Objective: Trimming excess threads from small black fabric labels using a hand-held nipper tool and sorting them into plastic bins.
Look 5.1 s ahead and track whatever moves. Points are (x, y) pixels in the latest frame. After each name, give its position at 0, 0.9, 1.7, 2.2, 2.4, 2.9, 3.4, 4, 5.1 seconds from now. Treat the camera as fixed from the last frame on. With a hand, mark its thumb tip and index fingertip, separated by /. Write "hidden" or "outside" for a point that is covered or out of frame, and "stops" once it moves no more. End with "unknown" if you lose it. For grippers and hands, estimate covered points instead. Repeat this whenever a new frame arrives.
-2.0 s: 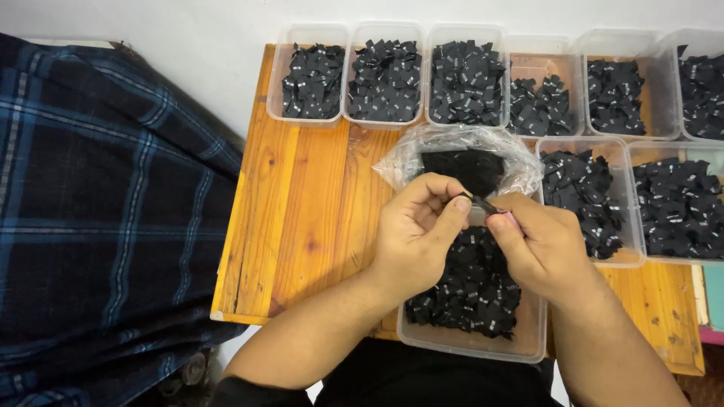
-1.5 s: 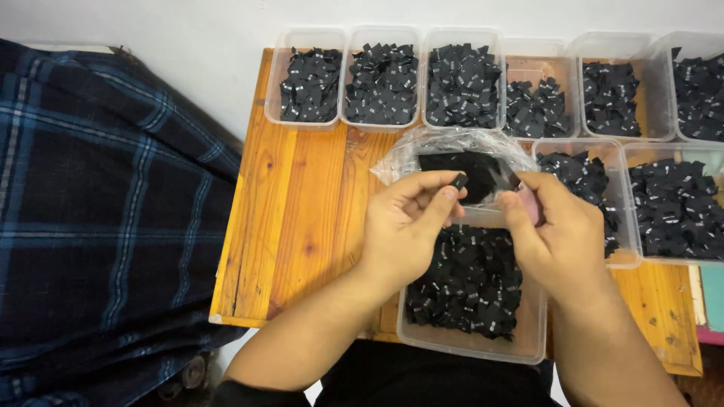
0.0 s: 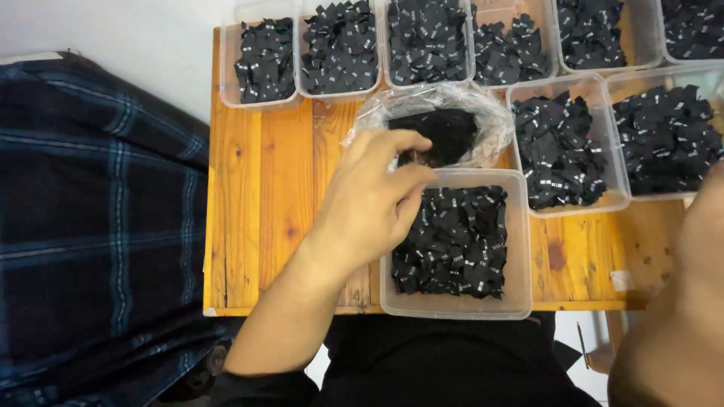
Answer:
pink-handled thread nipper: hidden (590, 204) (584, 205) (581, 199) (583, 198) (587, 196) (586, 197) (528, 206) (575, 188)
square clear plastic bin of black labels: (455, 243) (455, 243) (455, 243) (455, 243) (455, 243) (455, 243) (455, 243) (457, 250) (467, 236)
left hand: (417, 180)/(425, 180) (405, 177)/(433, 172) (435, 165)/(435, 171) (431, 126)/(426, 133) (428, 128)/(424, 137) (426, 178)/(428, 182) (400, 209)/(419, 217) (393, 200)/(416, 206) (426, 207)/(427, 230)

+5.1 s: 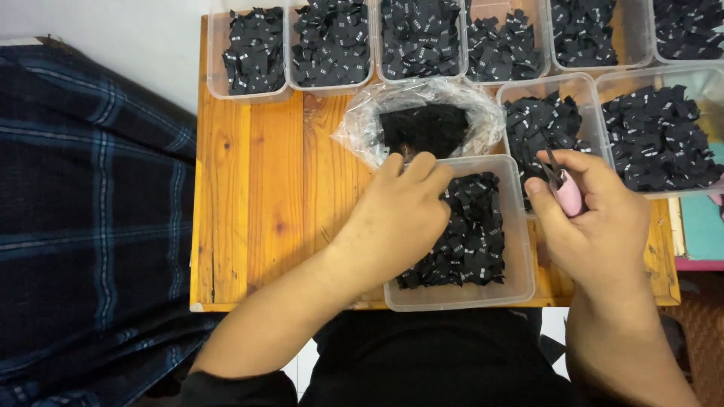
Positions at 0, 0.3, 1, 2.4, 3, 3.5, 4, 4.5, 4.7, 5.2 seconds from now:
pink-handled thread nipper: (562, 187) (525, 208) (498, 195) (479, 150) (476, 155) (483, 149) (470, 134) (472, 145) (469, 150) (464, 163)
small black fabric label: hidden hidden (453, 196) (411, 148) (413, 146) (387, 125) (381, 114) (393, 119) (413, 138) (412, 142)
left hand: (415, 203)/(416, 226) (446, 213)/(448, 215) (443, 198)/(448, 200) (412, 151)/(411, 147) (409, 149)/(416, 139) (386, 131)/(392, 121) (386, 122)/(389, 110) (399, 135)/(399, 121) (415, 147)/(415, 128) (411, 149)/(413, 140)
right hand: (535, 181)/(550, 155) (480, 225)/(476, 190) (467, 210)/(463, 196) (454, 161)/(449, 134) (467, 163)/(468, 142) (439, 180)/(472, 152) (446, 138)/(474, 133) (459, 159)/(462, 140) (464, 161)/(458, 141) (463, 172)/(457, 152)

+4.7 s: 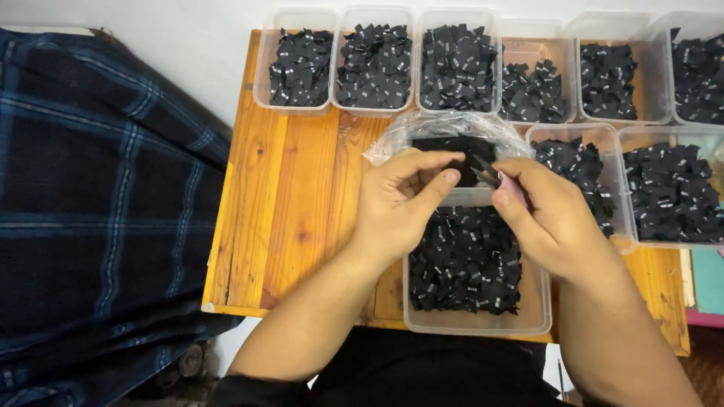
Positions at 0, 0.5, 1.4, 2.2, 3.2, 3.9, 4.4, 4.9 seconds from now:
small black fabric label: (455, 165) (454, 169) (456, 173) (457, 171) (456, 170) (457, 171) (465, 179) (464, 180)
left hand: (455, 174)/(457, 156) (452, 175)/(455, 168) (455, 181)/(455, 174) (457, 179)/(458, 171) (457, 180)/(459, 174) (454, 179)/(461, 170) (460, 185)/(468, 177) (460, 185)/(469, 181)
right hand: (498, 192)/(491, 173) (494, 202)/(488, 183) (492, 200)/(482, 191) (494, 195)/(480, 188) (494, 198)/(484, 190) (496, 200)/(492, 182) (494, 202)/(485, 188) (492, 202)/(484, 190)

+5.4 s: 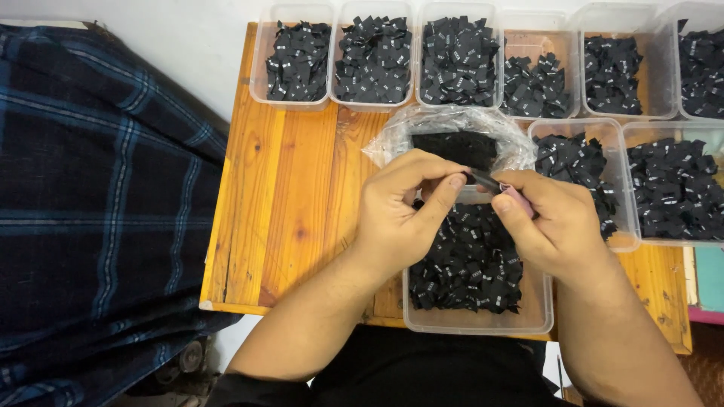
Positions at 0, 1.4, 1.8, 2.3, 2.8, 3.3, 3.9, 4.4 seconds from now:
pink-handled thread nipper: (505, 191) (495, 193) (499, 189) (499, 190) (499, 189) (503, 180) stops
small black fabric label: (467, 175) (454, 170) (458, 170) (457, 170) (457, 170) (453, 166) (432, 156) (427, 157)
left hand: (457, 176)/(466, 171) (451, 174)/(456, 171) (454, 177)/(460, 169) (454, 176)/(460, 168) (456, 177)/(460, 169) (452, 175)/(456, 160) (435, 162)/(438, 153) (432, 162)/(427, 146)
right hand: (501, 197)/(490, 181) (492, 197)/(485, 188) (497, 194)/(488, 191) (496, 197)/(487, 188) (496, 195)/(487, 189) (498, 182)/(490, 180) (500, 177)/(517, 189) (490, 192)/(507, 168)

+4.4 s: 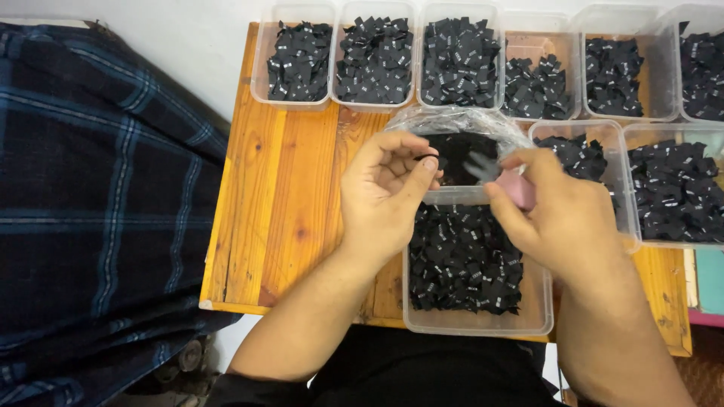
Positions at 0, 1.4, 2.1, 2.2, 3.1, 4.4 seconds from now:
pink-handled thread nipper: (506, 181) (497, 195) (497, 195) (497, 195) (500, 197) (503, 198)
small black fabric label: (429, 157) (452, 167) (452, 168) (451, 168) (453, 168) (459, 174)
left hand: (435, 162)/(429, 146) (452, 175)/(455, 169) (452, 176)/(455, 171) (452, 175)/(456, 170) (453, 176)/(457, 171) (457, 181)/(459, 176)
right hand: (492, 193)/(509, 169) (492, 201)/(495, 177) stops

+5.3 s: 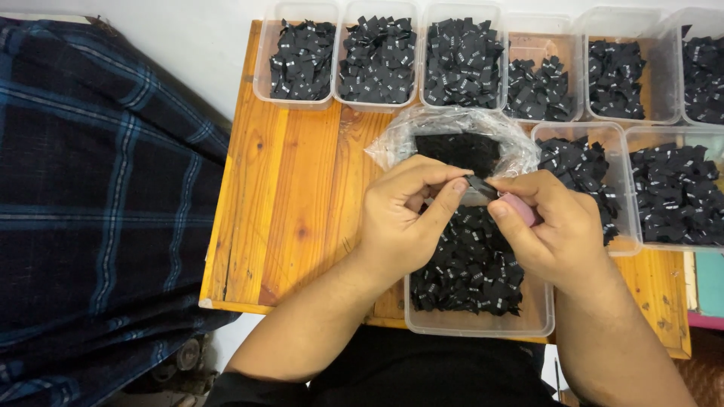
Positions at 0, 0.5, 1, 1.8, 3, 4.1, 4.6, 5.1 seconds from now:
pink-handled thread nipper: (506, 200) (504, 201) (503, 198) (501, 193) (510, 181) (526, 182) (586, 167) (654, 148)
small black fabric label: (468, 179) (468, 179) (467, 177) (464, 172) hidden (477, 184) (527, 170) hidden
left hand: (462, 182)/(468, 175) (463, 183)/(470, 176) (461, 181)/(468, 176) (457, 175)/(463, 174) (440, 186)/(457, 138) (472, 194)/(469, 141) (448, 364)/(422, 269) unknown
right hand: (498, 205)/(501, 183) (497, 205)/(500, 184) (495, 203)/(498, 184) (495, 195)/(494, 184) (498, 188)/(517, 165) (495, 191)/(493, 181) (559, 159)/(560, 170) (609, 143)/(613, 149)

